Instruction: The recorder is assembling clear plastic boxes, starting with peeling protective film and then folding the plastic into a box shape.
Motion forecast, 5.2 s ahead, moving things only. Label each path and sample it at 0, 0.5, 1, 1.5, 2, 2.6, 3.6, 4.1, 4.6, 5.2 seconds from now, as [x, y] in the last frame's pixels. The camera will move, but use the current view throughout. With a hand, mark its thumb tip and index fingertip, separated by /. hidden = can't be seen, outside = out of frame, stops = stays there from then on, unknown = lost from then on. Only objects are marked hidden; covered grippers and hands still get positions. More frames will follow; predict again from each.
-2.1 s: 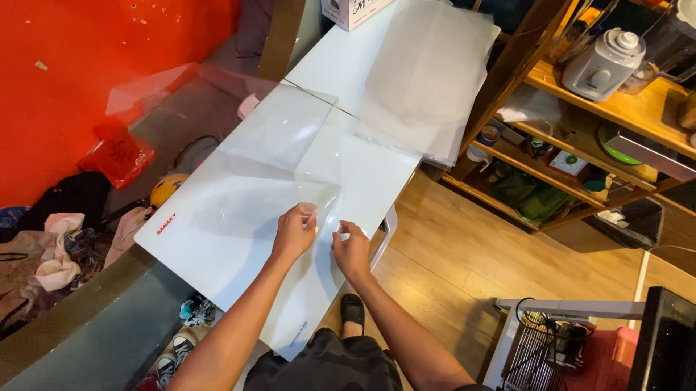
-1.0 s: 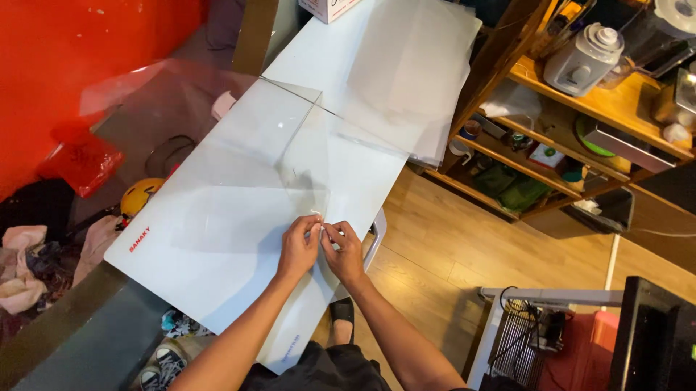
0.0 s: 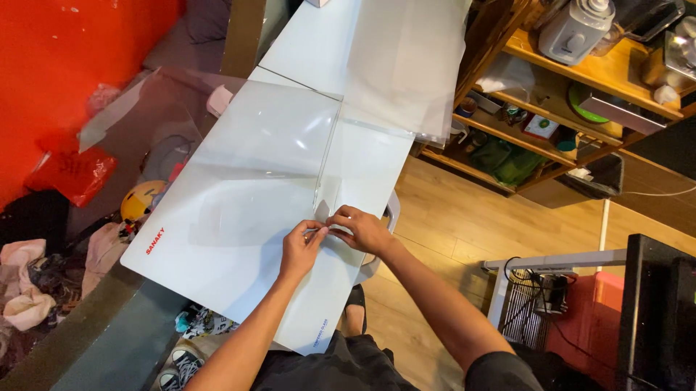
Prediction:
clear plastic folding box: [228, 147] [228, 148] [227, 154] [224, 147] [227, 166] [215, 151] [244, 189] [220, 185] [232, 176] [231, 184]
left hand: [325, 230]/[322, 229] [322, 230]/[321, 229] [322, 234]/[320, 233] [325, 230]/[320, 230] [355, 237]/[347, 232] [158, 220]/[222, 204] [259, 172]/[260, 162] [281, 167]/[276, 149] [297, 166]/[309, 161] [297, 169]/[308, 159]
right hand: [330, 234]/[329, 225] [330, 232]/[331, 226] [327, 232]/[332, 224] [342, 227]/[331, 220] [215, 214]/[189, 143] [263, 10]/outside [354, 160]/[358, 149] [317, 168]/[314, 156] [302, 177]/[298, 167] [303, 173]/[300, 169]

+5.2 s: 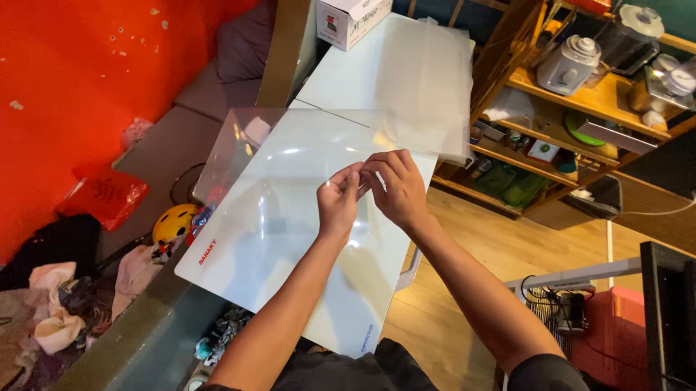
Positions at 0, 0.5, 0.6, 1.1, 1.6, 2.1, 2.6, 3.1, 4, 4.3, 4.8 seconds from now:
clear plastic folding box: [301, 182] [295, 173] [295, 173] [295, 169] [307, 170] [304, 174] [302, 169] [306, 167] [316, 166] [326, 169] [344, 190]
left hand: [356, 171]/[362, 164] [347, 171]/[357, 165] [346, 171]/[356, 165] [346, 174]/[349, 158] [356, 186]/[363, 185] [364, 191]/[365, 188] [354, 191]/[358, 187] [353, 189]/[358, 189] [358, 181]/[359, 179] [371, 185]/[372, 187] [280, 209]/[259, 172]
right hand: [368, 172]/[368, 167] [361, 180]/[360, 174] [357, 179]/[359, 174] [358, 182]/[359, 168] [364, 194]/[377, 201] [376, 193]/[385, 200] [365, 196]/[360, 187] [364, 184]/[369, 178] [353, 210]/[361, 218] [415, 186]/[385, 193] [438, 181]/[413, 175]

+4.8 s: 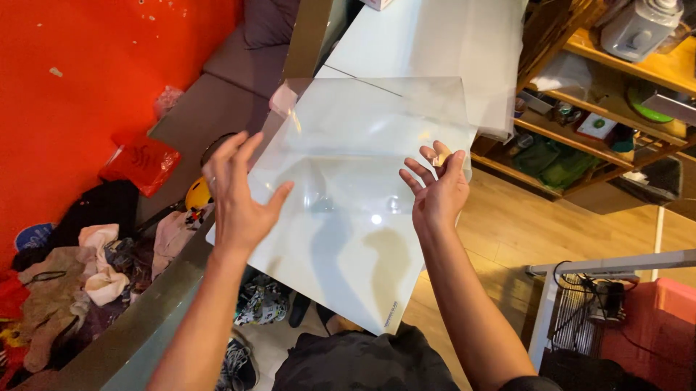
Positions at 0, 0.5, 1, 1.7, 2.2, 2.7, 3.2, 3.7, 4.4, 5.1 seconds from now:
clear plastic folding box: [359, 161] [379, 153] [388, 145] [384, 149] [383, 151] [377, 153] [378, 155] [368, 154] [349, 133] [335, 164]
left hand: [285, 178]/[260, 137] [276, 161]/[275, 148] [317, 152]/[319, 138] [327, 151]/[329, 140] [330, 166]/[338, 140] [329, 171]/[330, 156] [332, 171]/[329, 154] [318, 170]/[292, 141] [280, 159]/[273, 166] [321, 232]/[302, 188]
right hand: [463, 152]/[436, 145] [338, 142]/[335, 122] [342, 146]/[334, 140] [327, 145]/[323, 135] [332, 166]/[335, 157] [332, 175]/[332, 174] [329, 175]/[330, 178] [325, 193]/[334, 199] [442, 109]/[445, 113] [391, 223]/[399, 182]

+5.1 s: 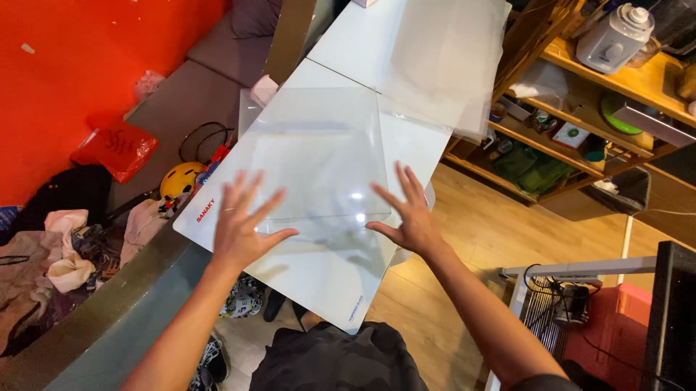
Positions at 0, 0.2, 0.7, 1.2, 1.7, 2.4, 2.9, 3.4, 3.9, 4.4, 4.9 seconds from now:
left hand: [297, 229]/[278, 183] [312, 219]/[313, 201] [255, 167]/[231, 152] [244, 144]/[216, 138] [261, 101]/[230, 87] [279, 89]/[270, 84] [229, 190]/[234, 168] [263, 242]/[255, 221] [260, 237]/[252, 226] [250, 237]/[247, 222] [251, 217]/[273, 225]
right hand: [368, 223]/[377, 182] [359, 216]/[353, 195] [378, 161]/[393, 147] [385, 138]/[395, 158] [372, 100]/[391, 105] [354, 92]/[362, 94] [406, 142]/[400, 137] [374, 229]/[389, 194] [377, 225]/[382, 202] [380, 232]/[394, 200] [409, 192]/[384, 202]

